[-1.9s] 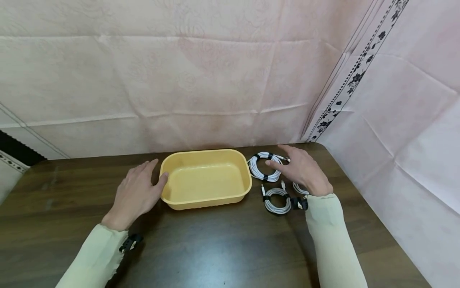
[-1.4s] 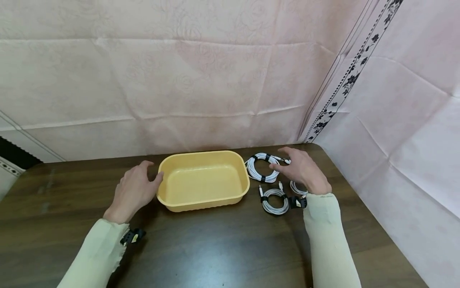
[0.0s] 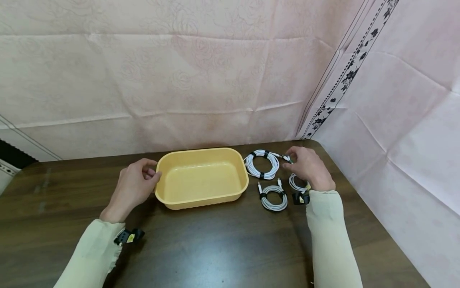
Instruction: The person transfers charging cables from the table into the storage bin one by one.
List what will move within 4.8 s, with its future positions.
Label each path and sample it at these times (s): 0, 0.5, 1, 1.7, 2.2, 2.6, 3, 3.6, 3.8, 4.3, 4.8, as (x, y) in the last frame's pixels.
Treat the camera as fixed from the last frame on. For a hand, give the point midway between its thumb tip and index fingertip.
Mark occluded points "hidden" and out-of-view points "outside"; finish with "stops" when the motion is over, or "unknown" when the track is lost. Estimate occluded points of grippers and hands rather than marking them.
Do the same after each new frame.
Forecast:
right hand: (283, 160) (290, 160) (293, 160) (294, 160) (294, 160) (293, 162) stops

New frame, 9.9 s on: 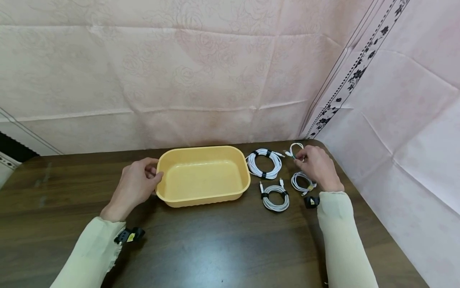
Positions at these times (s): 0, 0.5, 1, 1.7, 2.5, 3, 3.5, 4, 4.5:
small white cable with green tie: (296, 151) (297, 149) (295, 148) (291, 148) (288, 147) (286, 146) (284, 145) stops
right hand: (295, 160) (296, 159) (294, 157) (290, 157) (287, 157) (285, 157) (284, 156) stops

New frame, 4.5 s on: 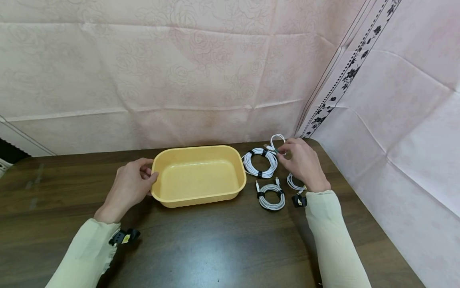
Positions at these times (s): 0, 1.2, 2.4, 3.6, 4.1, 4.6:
small white cable with green tie: (277, 144) (276, 143) (275, 141) (267, 143) (265, 143) (262, 142)
right hand: (277, 154) (276, 153) (274, 151) (267, 152) (265, 152) (264, 152)

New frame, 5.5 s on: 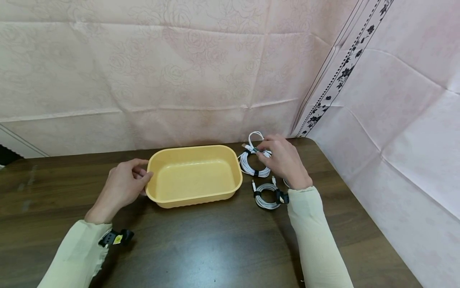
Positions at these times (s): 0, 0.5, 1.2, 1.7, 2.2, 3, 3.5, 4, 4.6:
small white cable with green tie: (255, 142) (253, 143) (249, 144) (246, 145) (243, 146) (238, 147) (235, 148) (232, 150) (227, 152)
right hand: (256, 152) (254, 152) (250, 154) (248, 155) (245, 156) (240, 157) (237, 158) (234, 160) (229, 162)

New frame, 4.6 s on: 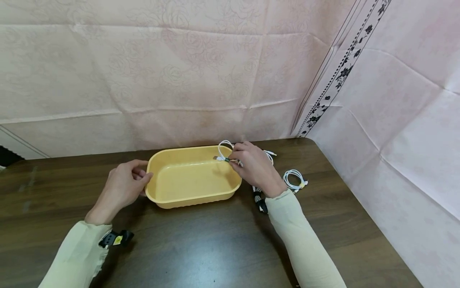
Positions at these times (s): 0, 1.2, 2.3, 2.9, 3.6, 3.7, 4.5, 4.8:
small white cable with green tie: (226, 152) (220, 157) (217, 162) (216, 163) (216, 164) stops
right hand: (228, 163) (223, 167) (220, 172) (220, 172) stops

